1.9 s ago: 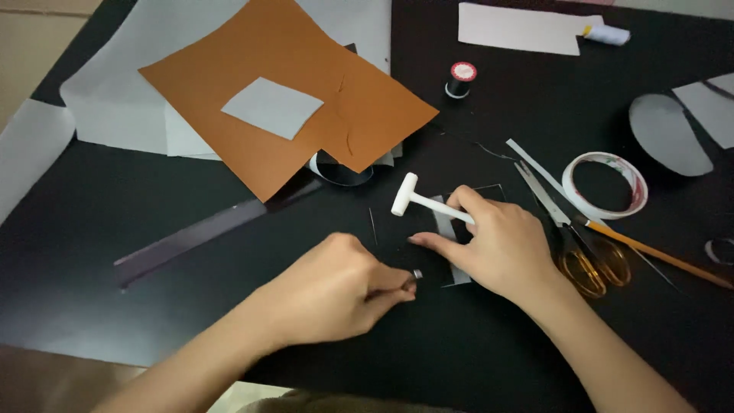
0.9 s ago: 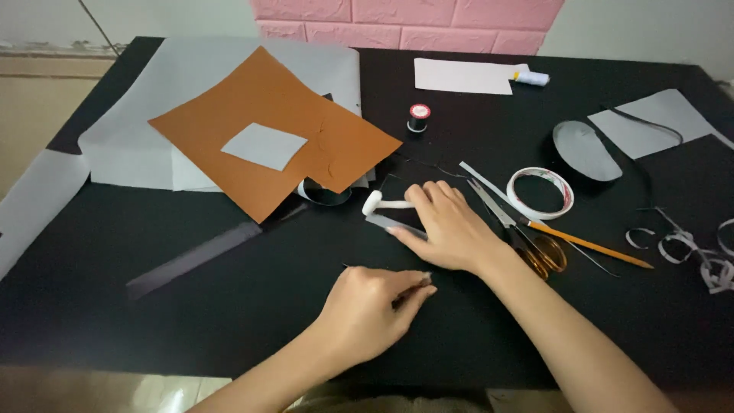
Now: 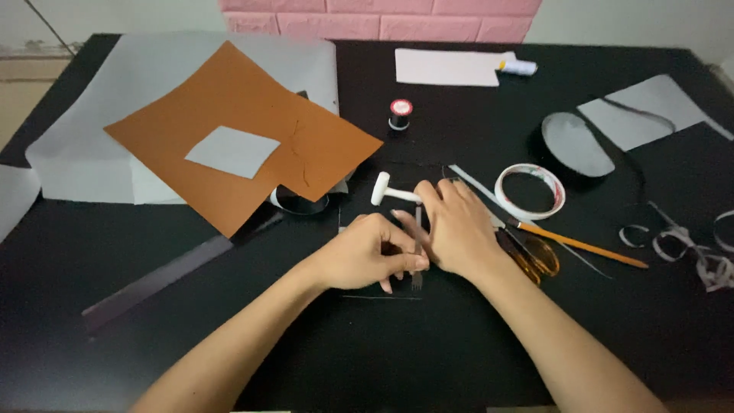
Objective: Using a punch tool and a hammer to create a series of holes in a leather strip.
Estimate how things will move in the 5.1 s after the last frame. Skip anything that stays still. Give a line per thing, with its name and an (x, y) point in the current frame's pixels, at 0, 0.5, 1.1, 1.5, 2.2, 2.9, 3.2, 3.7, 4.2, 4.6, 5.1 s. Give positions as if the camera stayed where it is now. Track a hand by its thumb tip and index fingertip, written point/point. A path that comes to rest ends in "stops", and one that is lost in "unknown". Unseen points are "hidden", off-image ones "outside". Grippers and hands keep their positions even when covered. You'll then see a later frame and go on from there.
white plastic mallet: (411, 196) (410, 197) (409, 196) (409, 196) (408, 195) (487, 205) (482, 249) (483, 246) (483, 246) (486, 241) (409, 195)
metal pronged punch tool: (417, 250) (422, 251) (421, 251) (423, 251) (426, 269) (427, 275) (427, 274) (429, 273) (429, 271) (430, 272) (422, 275)
left hand: (425, 262)/(416, 274) (431, 264)/(419, 277) (430, 265)/(418, 277) (431, 266)/(420, 278) (428, 289)/(419, 296) (429, 289)/(423, 297) (428, 294)/(429, 289) (428, 294)/(429, 291) (429, 292)/(432, 289) (430, 292)/(431, 291) (429, 291)/(414, 303)
right hand: (400, 223)/(423, 202) (399, 226)/(422, 205) (401, 224)/(422, 203) (401, 229)/(421, 204) (398, 217)/(424, 204) (486, 221)/(472, 200) (506, 273)/(471, 233) (525, 263)/(484, 240) (510, 271)/(477, 234) (528, 263)/(495, 248) (396, 216)/(408, 189)

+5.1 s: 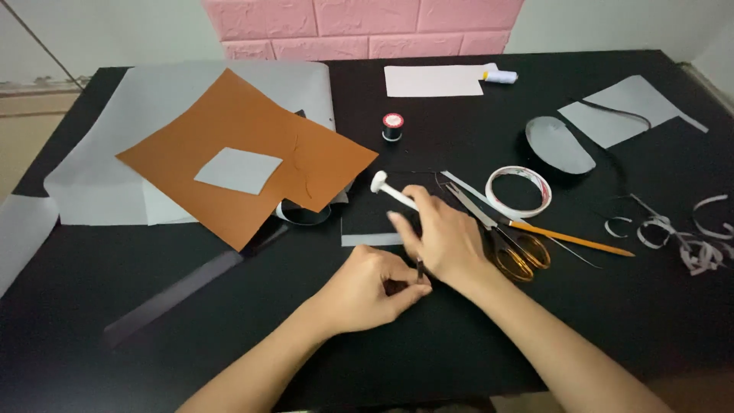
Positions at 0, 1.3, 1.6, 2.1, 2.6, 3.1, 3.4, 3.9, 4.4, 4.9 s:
white plastic mallet: (405, 201) (391, 207) (391, 207) (391, 207) (391, 207) (393, 206) (393, 207) (460, 208) (489, 212) (482, 213)
metal pronged punch tool: (421, 273) (412, 255) (411, 256) (413, 256) (420, 261) (418, 254) (420, 262) stops
left hand: (428, 287)/(415, 299) (420, 265)/(414, 271) (418, 265)/(417, 272) (420, 268)/(422, 267) (423, 278)/(422, 284) (424, 268)/(414, 281) (421, 279)/(419, 284) (422, 284)/(424, 275) (421, 289)/(421, 284) (418, 286)/(420, 284)
right hand: (394, 221)/(403, 195) (397, 253)/(400, 209) (392, 249)/(399, 208) (391, 247)/(400, 208) (388, 231)/(400, 208) (389, 233)/(400, 208) (387, 231)/(398, 207) (469, 227)/(454, 210) (508, 227)/(492, 203) (505, 233)/(487, 201)

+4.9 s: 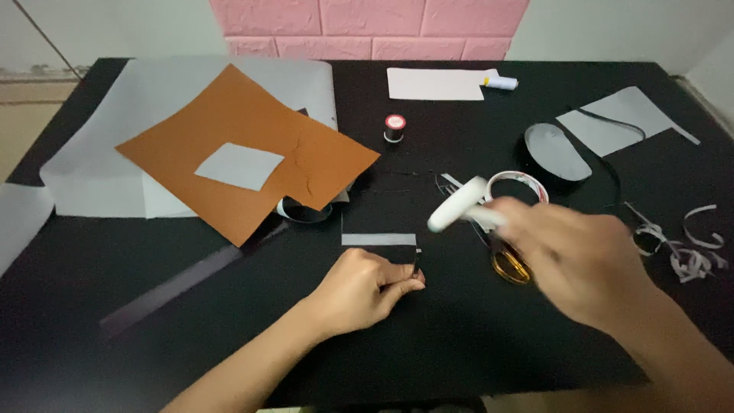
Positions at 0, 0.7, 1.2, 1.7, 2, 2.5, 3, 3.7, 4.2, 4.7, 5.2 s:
white plastic mallet: (486, 217) (488, 208) (394, 206) (388, 209) (389, 208) (388, 210) (411, 195) (398, 198) stops
metal pronged punch tool: (416, 264) (420, 264) (415, 274) (421, 259) (429, 274) (426, 275) (401, 246) (408, 248) stops
left hand: (420, 286)/(421, 285) (423, 289)/(427, 283) (419, 292)/(426, 284) (429, 260)/(440, 249) (438, 277)/(448, 277) (433, 281)/(445, 277) (413, 245)/(421, 231) (419, 233)/(425, 212) stops
right hand: (508, 236)/(492, 204) (504, 229)/(493, 207) (393, 216)/(395, 207) (389, 223)/(394, 212) (394, 223)/(394, 212) (391, 225)/(394, 213) (404, 207)/(409, 196) (402, 235)/(402, 203) (395, 225)/(405, 204) (399, 231)/(405, 200) (404, 238)/(403, 199)

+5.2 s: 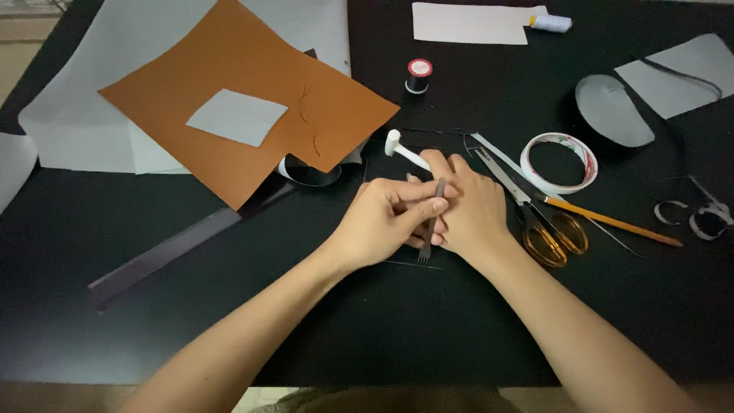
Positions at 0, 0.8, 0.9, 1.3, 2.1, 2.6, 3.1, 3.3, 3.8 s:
white plastic mallet: (417, 161) (418, 161) (433, 160) (466, 169) (480, 181) stops
metal pronged punch tool: (432, 220) (444, 227) (444, 230) (426, 225) (410, 189) (440, 222) (444, 224) (443, 226) (435, 225)
left hand: (450, 203)/(454, 180) (448, 233)/(464, 225) (453, 236)/(469, 229) (440, 217)/(450, 199) (400, 168)/(415, 166) (445, 214)/(457, 225) (445, 222)/(460, 225) (446, 225)/(462, 223) (445, 227)/(438, 251)
right hand: (422, 207)/(424, 162) (415, 181)/(425, 163) (430, 173)/(431, 164) (442, 198)/(455, 153) (484, 213)/(454, 200) (470, 226)/(445, 212) (472, 220)/(448, 211) (475, 216)/(445, 212) (503, 217)/(492, 196)

